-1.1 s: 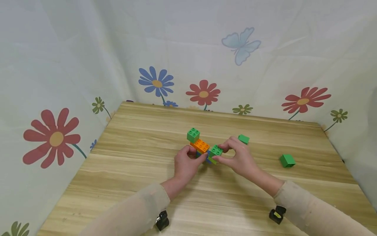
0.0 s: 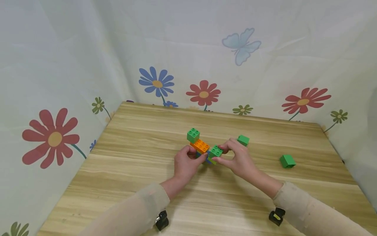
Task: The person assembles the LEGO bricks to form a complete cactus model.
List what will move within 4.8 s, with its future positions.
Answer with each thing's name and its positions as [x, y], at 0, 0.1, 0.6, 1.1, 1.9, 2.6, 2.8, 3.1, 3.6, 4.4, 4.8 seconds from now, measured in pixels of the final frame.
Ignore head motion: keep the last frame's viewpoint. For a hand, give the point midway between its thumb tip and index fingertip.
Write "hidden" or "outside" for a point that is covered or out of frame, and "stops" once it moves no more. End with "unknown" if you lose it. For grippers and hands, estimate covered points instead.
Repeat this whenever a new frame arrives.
right hand: [212, 154] [212, 155] [212, 154] [221, 150] [239, 136] [238, 137] [238, 139] [238, 139] [238, 139] [235, 140] [233, 139]

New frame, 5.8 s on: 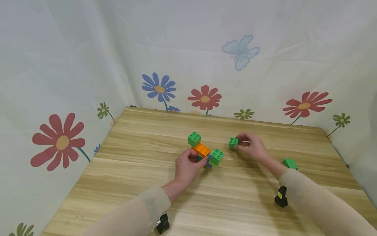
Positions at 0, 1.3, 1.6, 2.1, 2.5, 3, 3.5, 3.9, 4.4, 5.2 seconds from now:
green square LEGO brick: [234, 143] [232, 146] [233, 146] [228, 140] [219, 138] [210, 141] [207, 144] [206, 145] stops
right hand: [231, 142] [228, 144] [227, 144] [223, 138] [215, 136] [206, 139] [203, 143] [203, 147] stops

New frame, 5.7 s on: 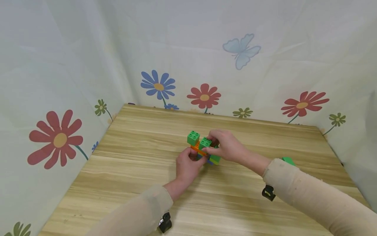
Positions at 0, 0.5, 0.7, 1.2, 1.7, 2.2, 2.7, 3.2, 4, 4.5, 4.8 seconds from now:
right hand: [202, 147] [202, 148] [201, 148] [219, 138] [245, 134] [265, 138] [278, 145] [282, 154] [276, 159] [271, 159] [271, 159]

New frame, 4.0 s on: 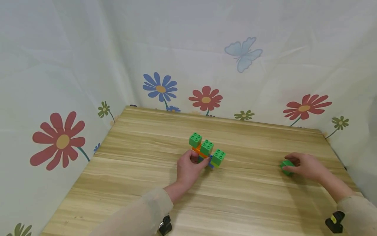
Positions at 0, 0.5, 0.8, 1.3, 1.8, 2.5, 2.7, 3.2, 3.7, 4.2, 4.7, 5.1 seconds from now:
green square LEGO brick: [287, 167] [283, 165] [283, 165] [283, 164] [275, 162] [253, 156] [249, 155] [245, 157] [245, 158] [245, 158] [244, 151] [234, 140]
right hand: [278, 162] [273, 162] [273, 161] [274, 164] [267, 160] [249, 154] [244, 153] [241, 155] [242, 157] [238, 154] [237, 147] [229, 138]

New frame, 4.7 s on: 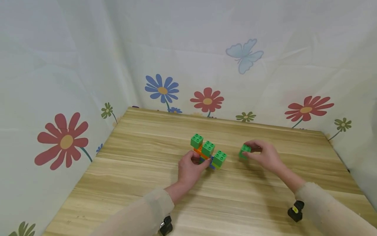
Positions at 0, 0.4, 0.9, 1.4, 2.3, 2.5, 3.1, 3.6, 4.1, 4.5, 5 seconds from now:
green square LEGO brick: [244, 152] [235, 140] [218, 137] [211, 139] [209, 141] stops
left hand: [202, 159] [202, 159] [201, 159] [202, 158] [202, 158] [202, 158] [202, 158] [202, 158] [202, 158] [197, 158] [188, 148]
right hand: [239, 149] [230, 139] [213, 136] [206, 139] [205, 142] [205, 143] [205, 143] [205, 142] [205, 142] [206, 141] [215, 143]

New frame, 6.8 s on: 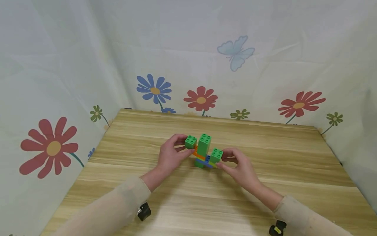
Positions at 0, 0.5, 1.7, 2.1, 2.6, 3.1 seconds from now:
multicolored LEGO cactus model: [201, 158] [201, 155] [205, 145] [206, 145] [207, 146] [209, 148]
green square LEGO brick: [203, 151] [202, 147] [206, 136] [206, 137] [207, 139] [210, 140]
green square LEGO brick: [204, 140] [204, 135] [206, 127] [207, 129] [207, 132] [210, 133]
left hand: [188, 144] [188, 141] [191, 135] [192, 137] [192, 139] [195, 140]
right hand: [214, 158] [215, 152] [217, 139] [217, 141] [217, 141] [219, 143]

